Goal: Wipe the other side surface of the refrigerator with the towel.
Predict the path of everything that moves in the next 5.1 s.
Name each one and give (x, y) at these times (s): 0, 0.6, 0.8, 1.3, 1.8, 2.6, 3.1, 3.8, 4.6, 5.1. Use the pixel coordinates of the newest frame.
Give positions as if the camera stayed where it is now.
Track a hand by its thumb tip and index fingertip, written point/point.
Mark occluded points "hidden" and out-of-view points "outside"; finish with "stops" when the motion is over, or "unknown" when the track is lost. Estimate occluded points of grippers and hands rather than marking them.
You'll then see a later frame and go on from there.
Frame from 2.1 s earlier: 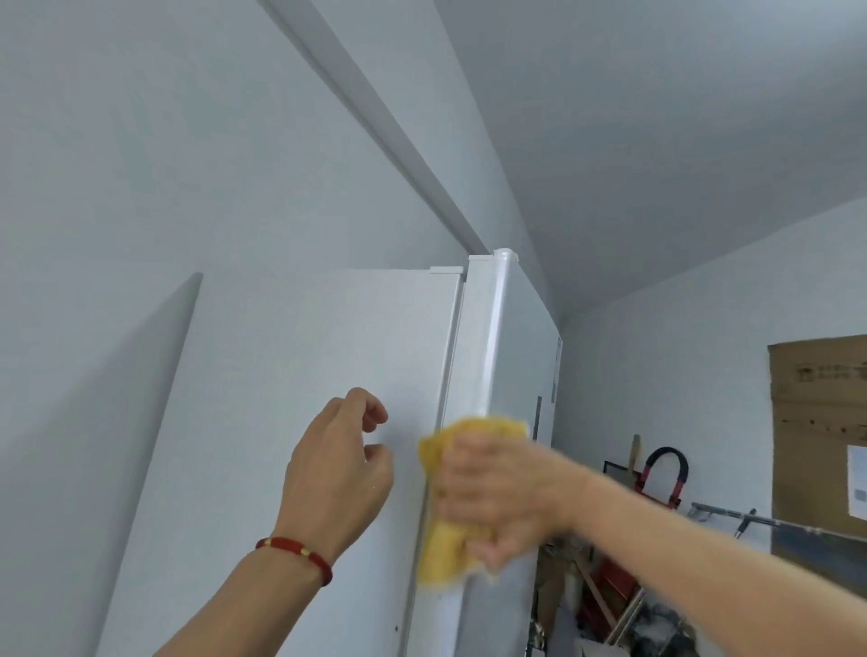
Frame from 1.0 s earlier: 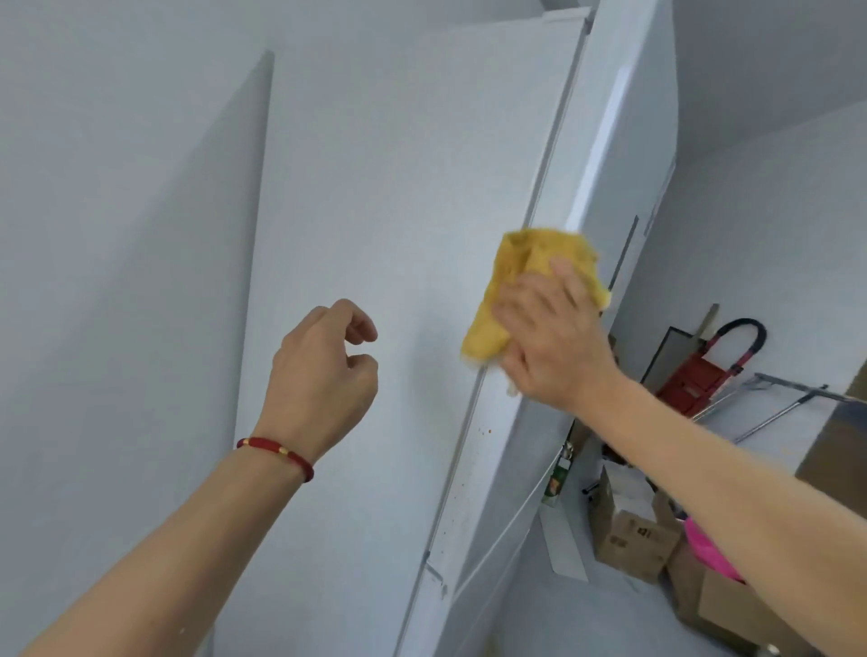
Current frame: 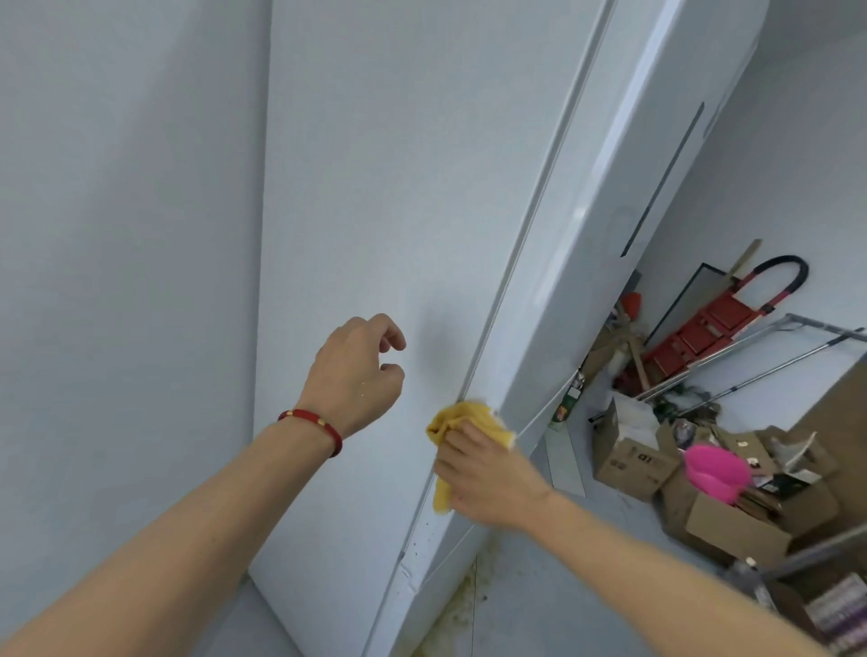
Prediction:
yellow towel with white trim: (463, 433) (441, 497) (438, 507) (430, 525) (449, 499) (377, 636) (403, 594) (386, 630) outside outside
left hand: (383, 367)/(402, 346) (367, 468)/(381, 448) (358, 547)/(379, 495) (352, 606)/(354, 551) outside/(353, 600) outside outside outside outside outside
right hand: (470, 483)/(478, 477) (440, 535)/(438, 518) (458, 543)/(443, 528) (440, 555)/(429, 538) (465, 522)/(443, 511) outside/(362, 650) (406, 634)/(395, 607) outside/(390, 651) outside outside

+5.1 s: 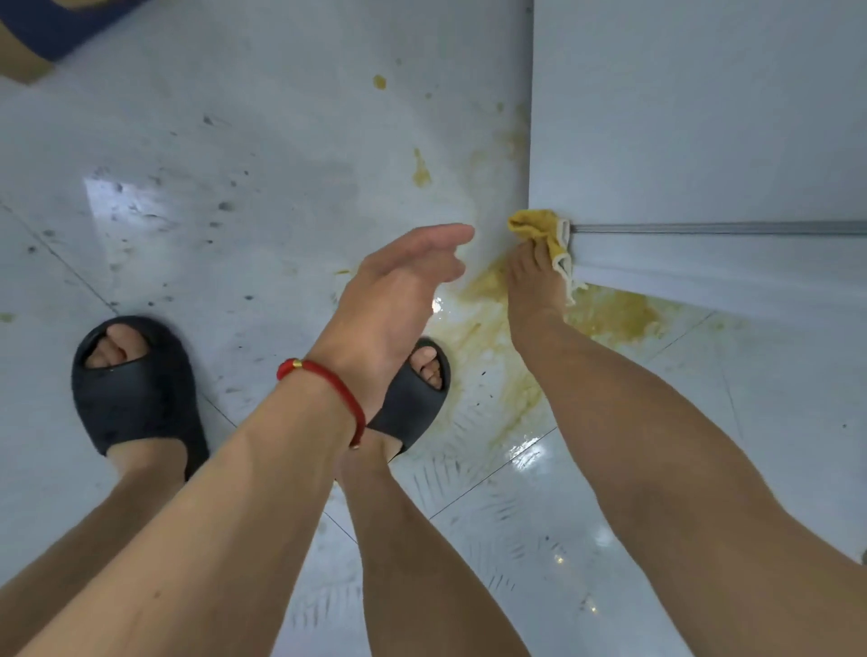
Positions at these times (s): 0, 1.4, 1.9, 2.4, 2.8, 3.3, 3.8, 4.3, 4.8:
yellow towel with white trim: (545, 237) (576, 232) (706, 250) hidden hidden hidden hidden hidden hidden
left hand: (453, 264)/(481, 233) (458, 345)/(488, 320) (489, 397)/(609, 265) unknown
right hand: (531, 303)/(520, 251) (568, 296)/(567, 265) (711, 336)/(667, 289) unknown

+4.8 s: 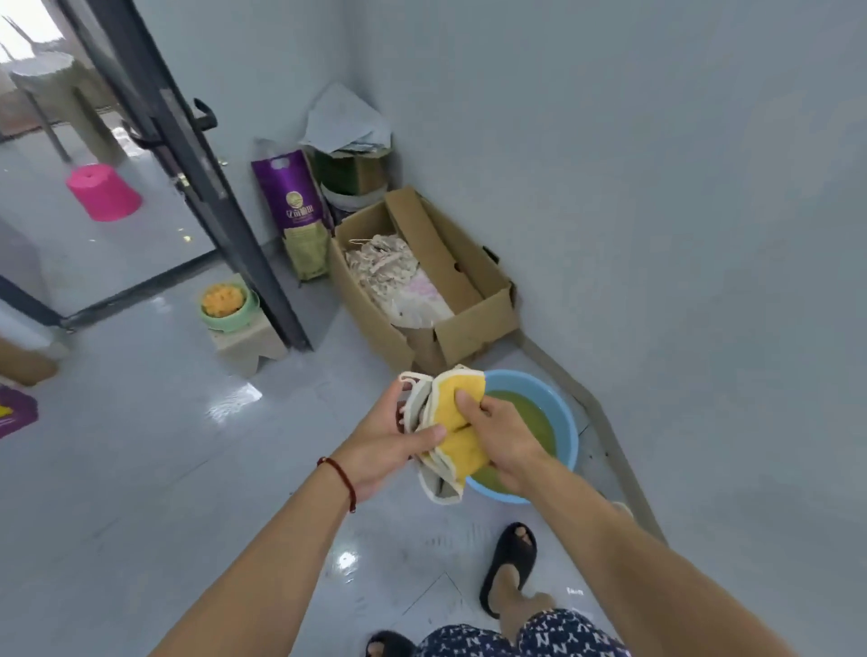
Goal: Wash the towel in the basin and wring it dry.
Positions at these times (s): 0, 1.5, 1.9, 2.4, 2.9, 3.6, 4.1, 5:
yellow towel with white trim: (444, 431) (506, 440) (506, 433) (503, 429) (499, 442) (511, 431) (515, 404) (533, 424)
left hand: (448, 434)/(436, 396) (493, 438)/(483, 426) (498, 420)/(495, 438) (496, 425)/(500, 440) (487, 427)/(487, 429) (508, 411)/(510, 419) (518, 395)/(513, 391) (518, 420)/(528, 413)
right hand: (457, 390)/(446, 410) (522, 455)/(536, 438) (506, 414)/(504, 431) (504, 426)/(503, 422) (520, 439)/(531, 434) (522, 419)/(526, 427) (514, 422)/(527, 411) (549, 389)/(532, 397)

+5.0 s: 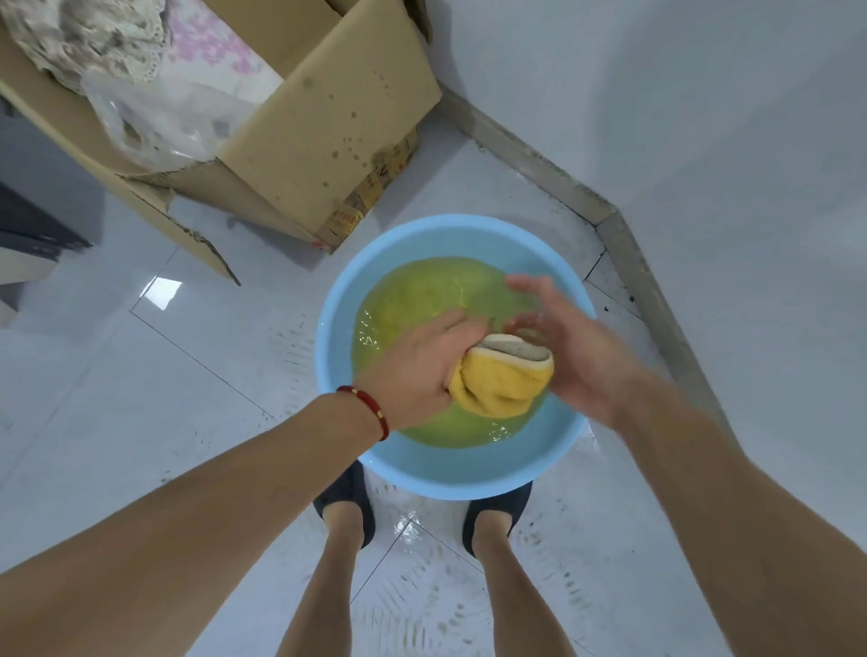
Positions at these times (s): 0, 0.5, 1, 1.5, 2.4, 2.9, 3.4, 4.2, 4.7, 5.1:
yellow towel with white trim: (500, 377) (453, 388) (485, 399) (463, 403) (458, 441) (465, 437) (482, 423) (519, 443) hidden hidden
left hand: (461, 371)/(483, 351) (439, 421)/(421, 407) (463, 393)/(474, 384) (439, 392)/(439, 397) (434, 396)/(445, 402) (452, 442)/(450, 439) (503, 457)/(485, 430) (483, 442)/(537, 358) unknown
right hand: (532, 281)/(488, 303) (444, 422)/(448, 394) (507, 344)/(472, 368) (454, 432)/(467, 431) (427, 470)/(407, 453) (480, 425)/(469, 397) (481, 448)/(497, 404) (521, 467)/(573, 400) unknown

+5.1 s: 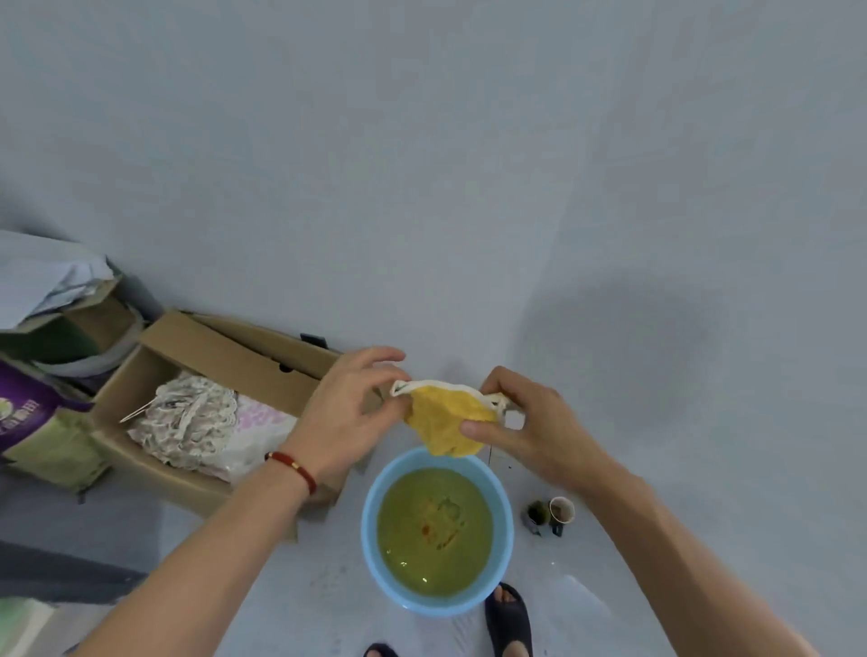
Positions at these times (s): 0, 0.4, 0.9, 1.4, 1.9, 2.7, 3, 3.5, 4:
yellow towel with white trim: (446, 413) (420, 389) (367, 342) (386, 315) (401, 305) (414, 438) (414, 439) (480, 416) (516, 577)
left hand: (409, 394)/(415, 382) (383, 342)/(365, 340) (371, 286)/(393, 280) (372, 283)/(341, 280) (377, 237)/(341, 235) (390, 382)/(373, 406) (387, 436)/(364, 398) (433, 386)/(412, 403) (497, 568)/(502, 531)
right hand: (460, 427)/(487, 416) (454, 350)/(464, 344) (438, 292)/(414, 269) (451, 284)/(450, 264) (474, 181)/(457, 183) (460, 408)/(437, 405) (442, 428)/(473, 396) (519, 400)/(522, 403) (550, 581)/(545, 555)

